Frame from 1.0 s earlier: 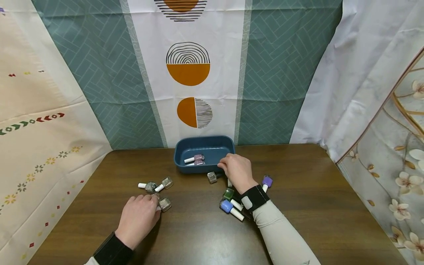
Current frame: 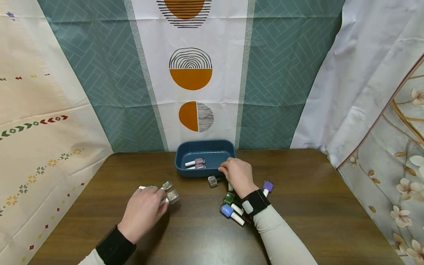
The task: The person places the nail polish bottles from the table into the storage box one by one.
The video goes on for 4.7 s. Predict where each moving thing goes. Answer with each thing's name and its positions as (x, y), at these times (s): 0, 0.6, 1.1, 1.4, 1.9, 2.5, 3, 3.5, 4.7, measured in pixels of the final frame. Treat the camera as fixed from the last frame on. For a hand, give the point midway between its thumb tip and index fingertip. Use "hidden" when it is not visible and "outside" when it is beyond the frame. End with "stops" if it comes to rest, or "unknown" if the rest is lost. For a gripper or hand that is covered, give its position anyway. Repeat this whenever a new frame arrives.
gold glitter nail polish bottle: (172, 197) (175, 182) (182, 167) (188, 162) (193, 153) (195, 156) stops
left hand: (162, 203) (167, 188) (174, 173) (179, 166) (185, 159) (187, 161) stops

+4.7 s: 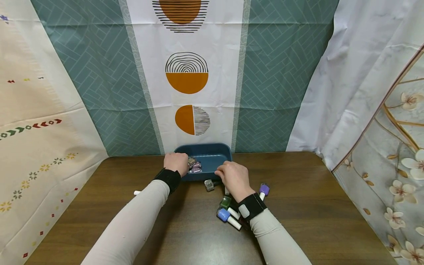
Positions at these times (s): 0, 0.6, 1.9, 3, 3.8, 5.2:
left hand: (183, 166) (183, 165) (183, 160) (174, 169) (155, 189) (143, 212)

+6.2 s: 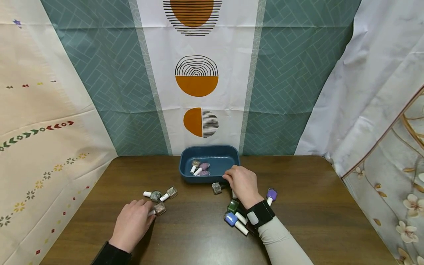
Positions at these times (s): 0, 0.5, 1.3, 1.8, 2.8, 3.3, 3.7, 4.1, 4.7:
rose-gold glitter nail polish bottle: (158, 209) (158, 209) (161, 209) (166, 201) (180, 183) (187, 174) (192, 166) (196, 161) (200, 160)
left hand: (150, 215) (148, 217) (152, 214) (158, 208) (172, 190) (179, 178) (184, 171) (189, 167) (193, 165)

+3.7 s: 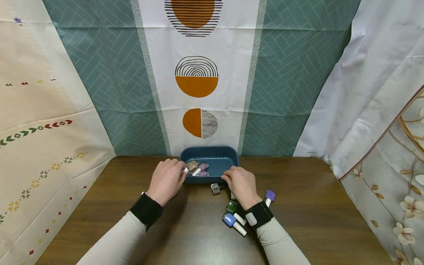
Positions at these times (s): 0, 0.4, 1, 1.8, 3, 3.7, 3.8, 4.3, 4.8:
rose-gold glitter nail polish bottle: (191, 166) (195, 162) (199, 161) (199, 164) (199, 165) stops
left hand: (183, 172) (188, 167) (191, 165) (191, 167) (190, 169) (190, 169) (190, 168) (185, 168) (178, 174)

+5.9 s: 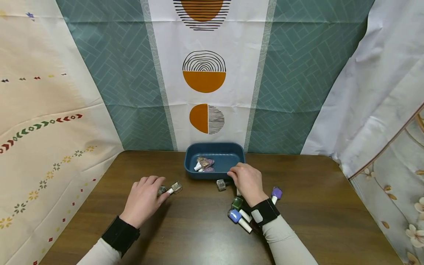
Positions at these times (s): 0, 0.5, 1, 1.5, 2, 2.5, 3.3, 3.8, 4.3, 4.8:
silver-green glitter nail polish bottle: (162, 190) (162, 190) (162, 190) (162, 190) (160, 189) (160, 190) (162, 190) (166, 184) (173, 179) (183, 174)
left hand: (164, 187) (158, 192) (153, 190) (149, 187) (149, 193) (149, 195) (149, 197) (154, 192) (160, 187) (169, 183)

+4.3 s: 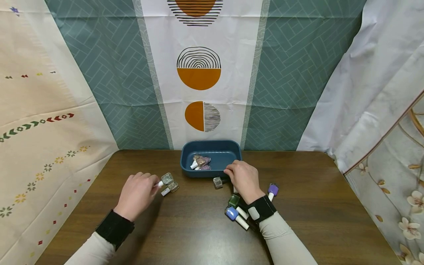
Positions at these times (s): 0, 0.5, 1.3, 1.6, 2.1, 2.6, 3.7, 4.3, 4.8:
silver-green glitter nail polish bottle: (166, 179) (175, 175) (188, 169) (193, 167) (196, 161) (194, 156) stops
left hand: (155, 187) (165, 182) (178, 176) (183, 173) (186, 168) (186, 163) stops

